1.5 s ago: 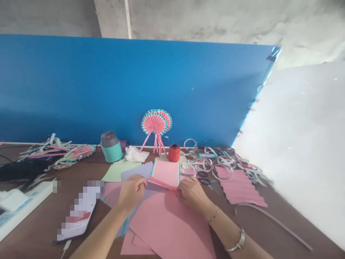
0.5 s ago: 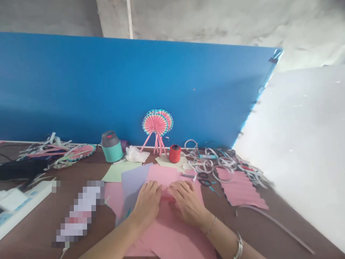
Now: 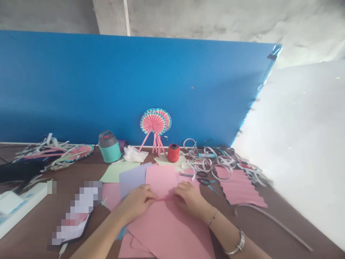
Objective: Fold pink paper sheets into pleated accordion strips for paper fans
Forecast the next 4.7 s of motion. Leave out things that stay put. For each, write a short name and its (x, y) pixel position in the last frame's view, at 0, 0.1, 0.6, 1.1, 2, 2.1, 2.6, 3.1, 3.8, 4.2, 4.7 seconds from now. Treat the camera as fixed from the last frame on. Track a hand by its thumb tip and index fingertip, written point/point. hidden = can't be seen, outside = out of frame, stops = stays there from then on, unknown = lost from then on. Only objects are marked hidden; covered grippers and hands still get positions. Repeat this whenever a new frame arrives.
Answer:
pink pleated paper sheet with blue-striped edges: (162, 183) (161, 184) (161, 185) (163, 186) (162, 185) (162, 185) (162, 185) (161, 184) (162, 179) (155, 176) (155, 176)
left hand: (153, 198)/(158, 204) (151, 199)/(156, 206) (148, 196)/(151, 201) (148, 200)/(150, 203) (145, 196)/(151, 200) (145, 196)/(151, 200) (145, 197)/(150, 201) (153, 198)/(163, 200) (133, 184)/(144, 178) (160, 185)/(157, 195) (151, 186)/(157, 173)
right hand: (180, 198)/(175, 199) (181, 198)/(175, 198) (177, 206)/(173, 197) (181, 204)/(176, 203) (179, 195)/(177, 197) (180, 196)/(178, 197) (180, 197)/(179, 199) (178, 200)/(167, 198) (181, 196)/(176, 196) (174, 195)/(165, 194) (176, 197)/(169, 189)

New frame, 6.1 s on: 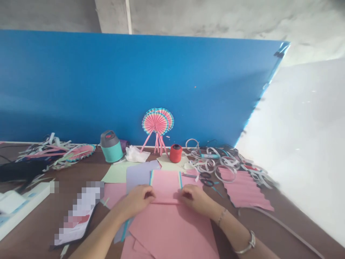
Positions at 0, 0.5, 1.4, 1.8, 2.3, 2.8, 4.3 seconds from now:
pink pleated paper sheet with blue-striped edges: (165, 188) (166, 188) (166, 187) (166, 188) (169, 179) (165, 170) (166, 189)
left hand: (152, 198)/(153, 201) (151, 197)/(153, 202) (156, 196)/(165, 199) (146, 199)/(158, 208) (142, 185)/(148, 189) (157, 182)/(159, 185) (153, 199)/(155, 204)
right hand: (180, 197)/(186, 204) (183, 199)/(186, 203) (184, 201)/(180, 199) (188, 207)/(185, 212) (185, 197)/(178, 196) (172, 203)/(167, 199) (186, 201)/(182, 203)

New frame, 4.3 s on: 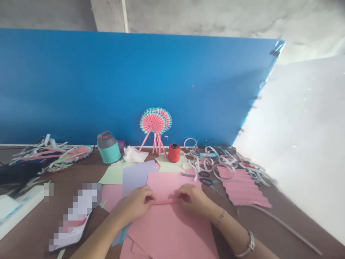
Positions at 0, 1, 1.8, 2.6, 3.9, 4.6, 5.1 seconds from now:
pink pleated paper sheet with blue-striped edges: (164, 189) (164, 190) (164, 189) (164, 187) (159, 181) (162, 186) (162, 187)
left hand: (152, 200)/(154, 205) (151, 200)/(151, 203) (150, 199)/(151, 203) (153, 199)/(165, 199) (162, 190)/(164, 192) (152, 190)/(165, 187) (156, 198)/(162, 201)
right hand: (185, 201)/(181, 203) (184, 198)/(179, 200) (182, 197)/(181, 197) (182, 198)/(172, 196) (177, 197)/(171, 196) (175, 197)/(170, 184) (176, 206)/(176, 203)

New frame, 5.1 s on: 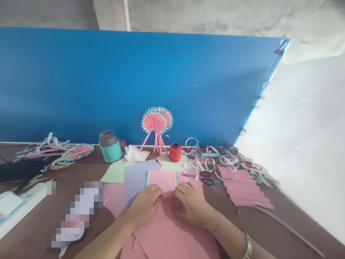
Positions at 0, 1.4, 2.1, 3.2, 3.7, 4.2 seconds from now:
pink pleated paper sheet with blue-striped edges: (163, 186) (163, 187) (163, 188) (162, 187) (165, 177) (162, 171)
left hand: (157, 197)/(163, 200) (151, 193)/(153, 197) (149, 193)/(152, 198) (134, 196)/(150, 203) (139, 182)/(144, 186) (157, 183)/(160, 186)
right hand: (177, 205)/(177, 202) (184, 197)/(179, 198) (178, 194)/(179, 198) (184, 203)/(178, 202) (182, 190)/(175, 188) (172, 200)/(166, 197)

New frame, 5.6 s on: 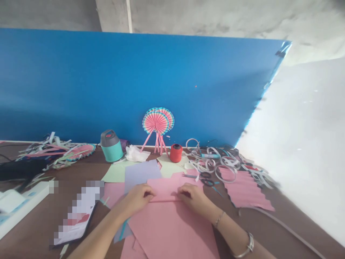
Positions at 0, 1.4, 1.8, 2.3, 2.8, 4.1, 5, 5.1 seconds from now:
pink pleated paper sheet with blue-striped edges: (164, 191) (165, 190) (164, 190) (163, 176) (161, 172) (165, 189) stops
left hand: (152, 196)/(156, 200) (155, 196)/(168, 197) (139, 198)/(151, 206) (155, 187)/(160, 186) (153, 181)/(157, 182) (155, 193)/(159, 197) (152, 191)/(155, 197) (152, 191)/(155, 197)
right hand: (180, 194)/(179, 200) (179, 196)/(172, 198) (185, 201)/(180, 202) (180, 189)/(175, 188) (177, 198)/(170, 195) (181, 193)/(178, 195) (177, 189)/(181, 198) (177, 189)/(181, 197)

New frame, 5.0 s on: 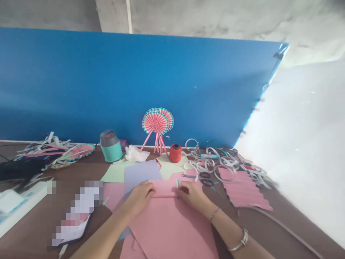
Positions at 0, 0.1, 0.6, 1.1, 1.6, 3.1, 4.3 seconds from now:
left hand: (152, 191)/(154, 197) (152, 191)/(154, 197) (152, 192)/(154, 196) (153, 195)/(167, 197) (138, 187)/(148, 190) (154, 199)/(158, 205) (153, 192)/(155, 200)
right hand: (176, 189)/(180, 198) (176, 189)/(180, 197) (178, 190)/(182, 197) (179, 195)/(172, 197) (182, 195)/(176, 197) (177, 201)/(172, 203) (179, 193)/(179, 195)

